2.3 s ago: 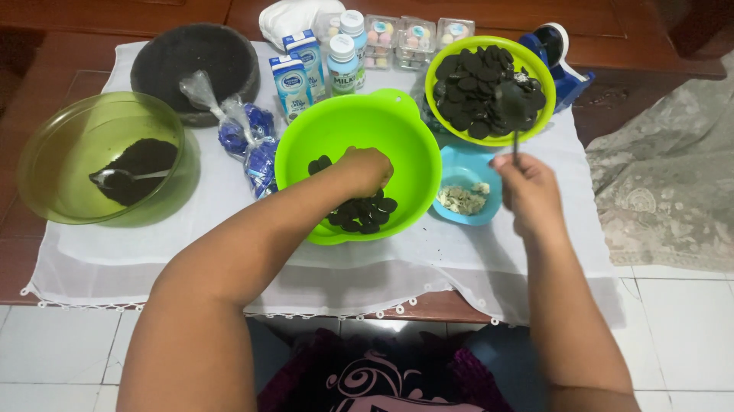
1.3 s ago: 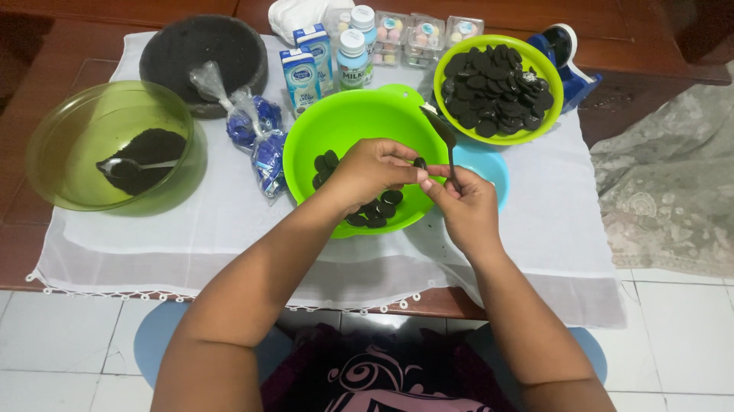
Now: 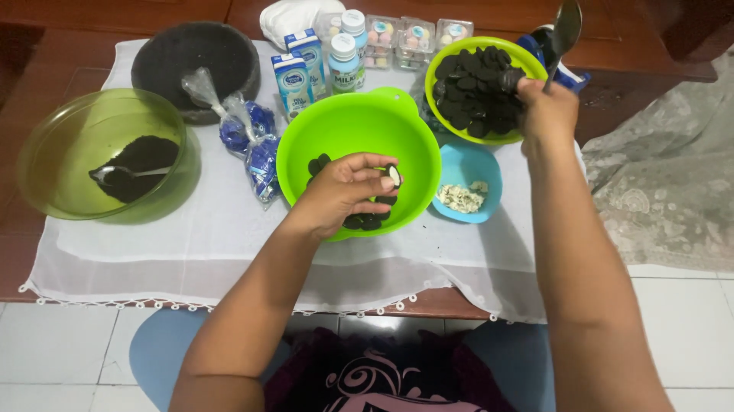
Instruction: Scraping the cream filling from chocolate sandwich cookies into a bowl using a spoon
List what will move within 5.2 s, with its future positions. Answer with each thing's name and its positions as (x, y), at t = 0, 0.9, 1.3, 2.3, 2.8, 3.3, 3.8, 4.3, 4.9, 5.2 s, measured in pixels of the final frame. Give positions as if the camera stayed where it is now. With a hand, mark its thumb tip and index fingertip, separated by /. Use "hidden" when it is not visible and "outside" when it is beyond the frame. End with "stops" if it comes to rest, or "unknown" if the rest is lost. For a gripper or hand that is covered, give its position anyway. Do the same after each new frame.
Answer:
metal spoon: (559, 51) (468, 138) (420, 183) (421, 178) (423, 176) (421, 178) (449, 148) (433, 160) (442, 146) (490, 99)
chocolate sandwich cookie: (392, 176) (388, 159) (387, 157) (400, 168) (399, 165) (402, 168) (418, 181) (412, 180) (415, 181) (461, 134)
left hand: (392, 185)/(394, 163) (394, 175)/(384, 146) (398, 177)/(381, 144) (410, 186)/(397, 155) (408, 183)/(395, 153) (409, 185)/(398, 155) (424, 204)/(419, 165) (415, 201)/(405, 149) (417, 203)/(416, 166) (404, 164)/(409, 121)
right hand: (515, 78)/(519, 82) (468, 161)/(456, 165) (439, 213)/(425, 212) (437, 209)/(419, 211) (440, 206)/(422, 208) (436, 208)/(420, 211) (429, 190)/(426, 190) (443, 188)/(425, 196) (437, 183)/(422, 187) (462, 140)/(463, 145)

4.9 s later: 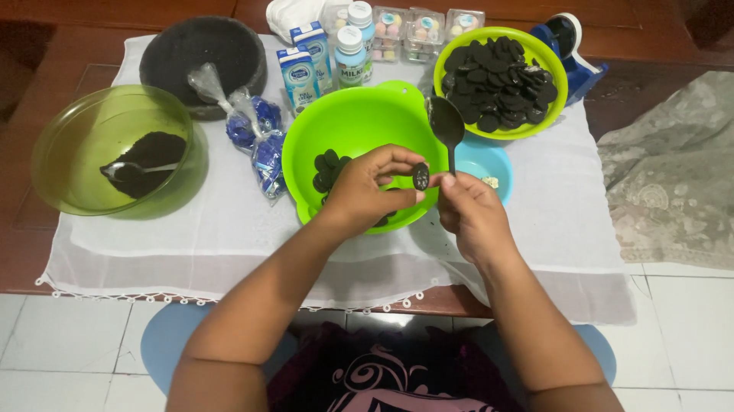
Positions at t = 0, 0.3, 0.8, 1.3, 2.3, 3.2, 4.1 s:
metal spoon: (450, 140) (500, 91) (563, 26) (570, 26) (443, 141) (483, 124) (435, 147)
chocolate sandwich cookie: (421, 176) (469, 128) (530, 66) (530, 67) hidden hidden hidden
chocolate sandwich cookie: hidden hidden hidden hidden (414, 165) (428, 178) (413, 150)
plain chocolate cookie half: hidden hidden hidden hidden hidden (438, 161) (420, 142)
left hand: (423, 198)/(423, 160) (410, 159)/(415, 114) (364, 154)/(373, 154) (366, 165)/(369, 166) (416, 164)/(414, 161) (426, 183)/(428, 157) (418, 166)/(412, 141)
right hand: (444, 178)/(429, 182) (471, 134)/(471, 139) (538, 64)/(550, 71) (544, 60)/(551, 76) (424, 180)/(426, 170) (452, 164)/(453, 163) (449, 178)/(430, 180)

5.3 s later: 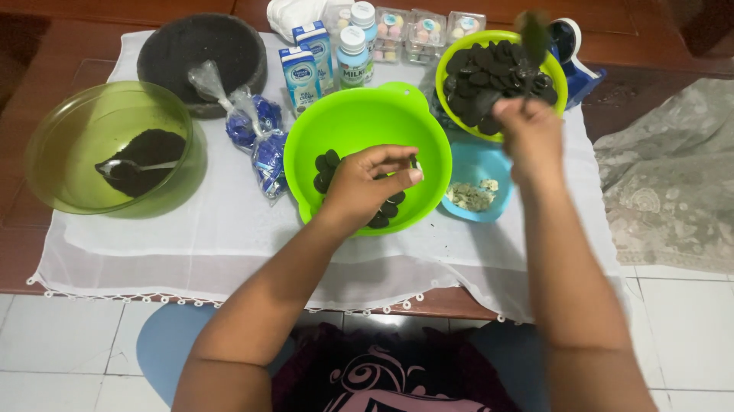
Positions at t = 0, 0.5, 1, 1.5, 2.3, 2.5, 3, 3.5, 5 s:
metal spoon: (531, 62) (562, 22) (435, 172) (425, 171) (429, 168) (425, 173) (465, 160) (515, 175) (539, 187)
chocolate sandwich cookie: (413, 164) (407, 169) (392, 150) (403, 160) (407, 161) (400, 156) (418, 165) (502, 193) (484, 170)
left hand: (420, 178)/(416, 150) (411, 185)/(407, 155) (404, 170)/(382, 137) (413, 177)/(395, 148) (418, 178)/(404, 150) (415, 176)/(400, 145) (425, 179)/(417, 158) (503, 205)/(496, 187) (480, 182)/(473, 173)
right hand: (498, 103)/(499, 108) (542, 48)/(547, 61) (452, 204)/(433, 202) (439, 200)/(423, 199) (444, 198)/(427, 197) (441, 205)/(424, 205) (473, 189)/(457, 202) (529, 209)/(517, 207) (551, 218)/(547, 208)

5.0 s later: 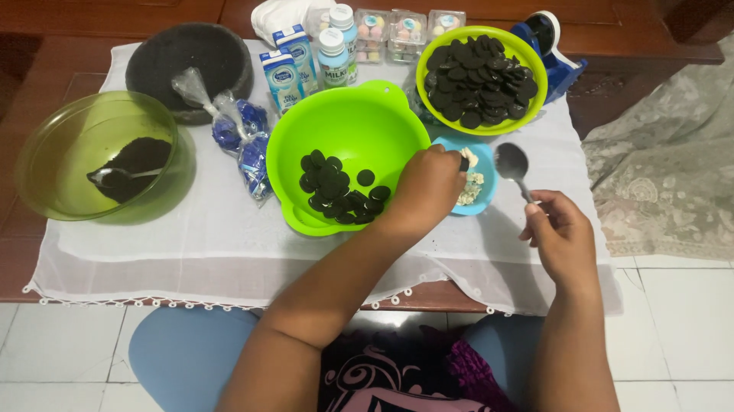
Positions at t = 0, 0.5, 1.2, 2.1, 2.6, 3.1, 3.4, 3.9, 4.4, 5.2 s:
metal spoon: (518, 177) (514, 179) (492, 118) (531, 10) (448, 126) (416, 130) (420, 131) (439, 126) (528, 49) (527, 16)
chocolate sandwich cookie: hidden hidden hidden hidden (398, 160) (392, 150) (389, 147) (386, 149) (377, 151) (377, 156)
plain chocolate cookie half: hidden hidden hidden hidden hidden hidden hidden (400, 147) (487, 88) hidden
left hand: (460, 176)/(453, 167) (458, 179)/(459, 167) (453, 157)/(451, 159) (380, 198)/(392, 192) (405, 154)/(397, 154) (395, 162)/(393, 148) (395, 161)/(389, 140) (388, 163)/(387, 142) (377, 155)/(381, 143) (377, 162)/(379, 149)
right hand: (531, 208)/(528, 198) (529, 206)/(524, 197) (465, 161)/(468, 160) (509, 46)/(521, 59) (430, 171)/(434, 157) (397, 167)/(403, 149) (399, 164)/(403, 153) (413, 157)/(414, 152) (498, 86)/(498, 90) (522, 44)/(527, 65)

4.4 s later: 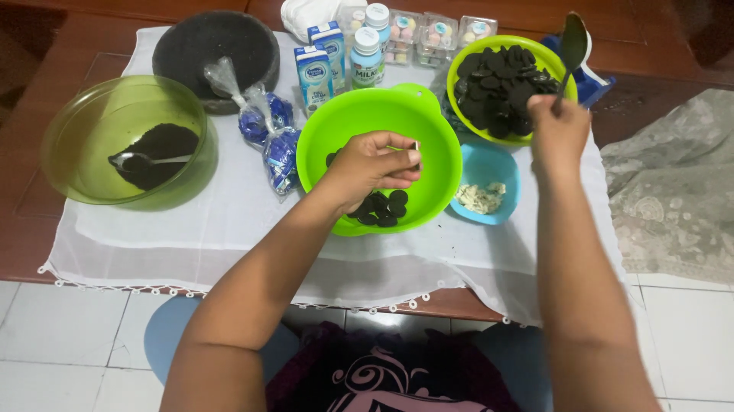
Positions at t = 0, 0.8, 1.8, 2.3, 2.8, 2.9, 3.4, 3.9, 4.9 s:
metal spoon: (569, 63) (565, 30) (445, 178) (446, 179) (474, 135) (481, 127) (580, 51) (564, 21) (457, 129)
chocolate sandwich cookie: (415, 154) (416, 160) (421, 151) (422, 152) (438, 168) (440, 168) (528, 97) hidden hidden
left hand: (417, 159)/(417, 147) (416, 166)/(416, 153) (427, 168)/(418, 141) (427, 166)/(424, 142) (438, 188)/(440, 154) (438, 187)/(440, 154) (393, 167)/(413, 148) (387, 180)/(390, 180) (438, 160)/(428, 151)
right hand: (534, 97)/(533, 101) (558, 57)/(560, 78) (458, 215)/(440, 213) (460, 214)/(440, 214) (457, 174)/(449, 172) (458, 170)/(455, 170) (539, 89)/(539, 97) (548, 66)/(548, 68) (436, 171)/(441, 159)

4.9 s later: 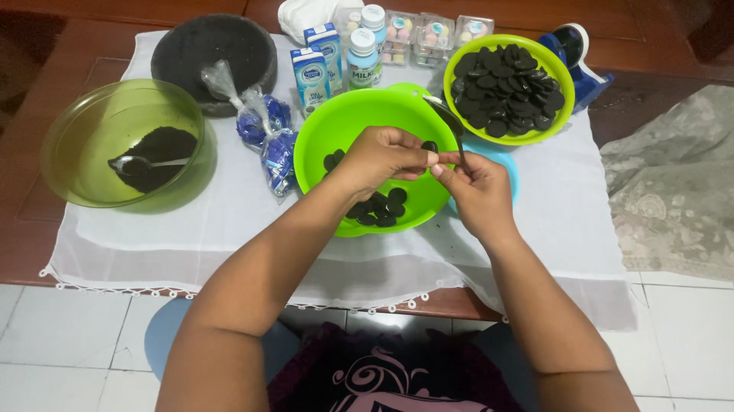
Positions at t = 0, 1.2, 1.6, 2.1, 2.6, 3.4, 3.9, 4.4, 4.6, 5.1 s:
metal spoon: (453, 127) (491, 112) (466, 132) (569, 124) (585, 126) (519, 104) (492, 156) (486, 155) (488, 157) (478, 160)
chocolate sandwich cookie: (430, 150) (452, 149) (434, 171) (513, 156) (527, 156) (481, 146) (458, 117) (465, 133) (463, 131) (452, 129)
plain chocolate cookie half: hidden (430, 145) (417, 116) (482, 57) (491, 56) hidden hidden hidden hidden hidden
left hand: (434, 158)/(425, 150) (430, 164)/(435, 132) (421, 134)/(414, 103) (486, 68)/(484, 49) (494, 61)/(488, 70) (479, 162)/(483, 130) (470, 140)/(449, 107) (478, 153)/(457, 123) (476, 151)/(455, 122) (464, 154)/(449, 122)
right hand: (432, 169)/(438, 158) (468, 149)/(468, 150) (448, 171)/(447, 170) (530, 157)/(529, 161) (543, 160)/(541, 162) (488, 152)/(490, 156) (491, 190)/(469, 190) (484, 188)/(461, 191) (486, 190)/(463, 193) (489, 194)/(467, 197)

